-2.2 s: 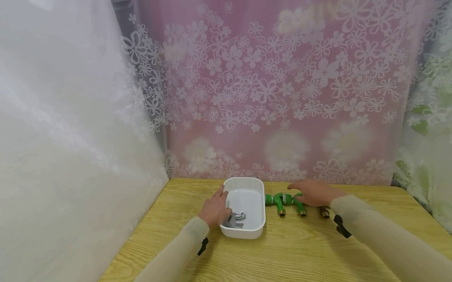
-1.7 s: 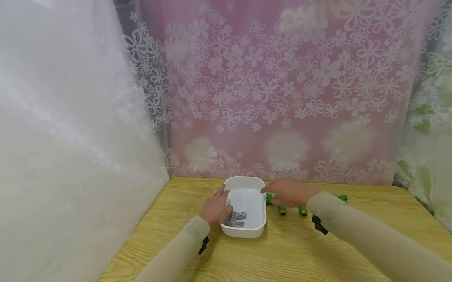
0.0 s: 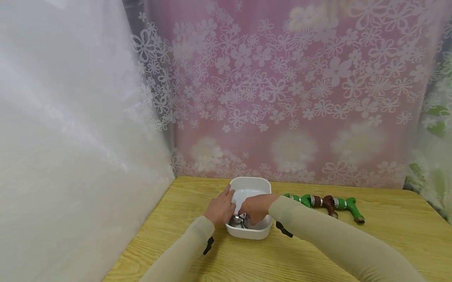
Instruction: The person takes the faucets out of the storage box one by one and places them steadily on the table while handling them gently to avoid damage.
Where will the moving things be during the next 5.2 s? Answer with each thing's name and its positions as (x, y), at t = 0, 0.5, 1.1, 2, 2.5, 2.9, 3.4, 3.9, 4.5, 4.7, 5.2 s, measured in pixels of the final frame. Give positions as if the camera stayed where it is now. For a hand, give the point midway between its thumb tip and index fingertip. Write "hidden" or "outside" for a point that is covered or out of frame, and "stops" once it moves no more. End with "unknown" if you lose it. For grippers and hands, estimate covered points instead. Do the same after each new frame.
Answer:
silver metal faucet: (241, 220) (243, 219) (247, 219) (250, 220) (254, 220) (254, 215) (259, 201) (282, 194) (324, 193) (335, 193) (357, 195)
right hand: (251, 220) (259, 221) (250, 218) (252, 222) (255, 223) (254, 216) (261, 202) (282, 195) (322, 195) (333, 195) (349, 195)

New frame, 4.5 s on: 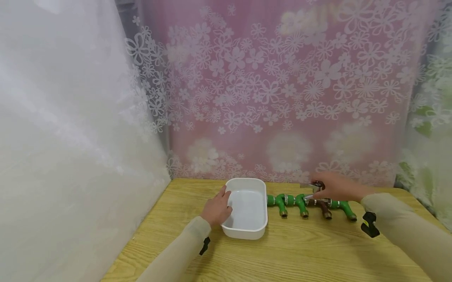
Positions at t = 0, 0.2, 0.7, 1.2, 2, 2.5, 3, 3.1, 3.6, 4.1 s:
silver metal faucet: (317, 193) (328, 192) (349, 194) (362, 197) (368, 201) (366, 202) (363, 206) (363, 207) (360, 209) (358, 209)
right hand: (315, 194) (326, 194) (342, 194) (357, 201) (367, 206) (365, 206) (368, 209) (368, 209) (365, 210) (362, 210)

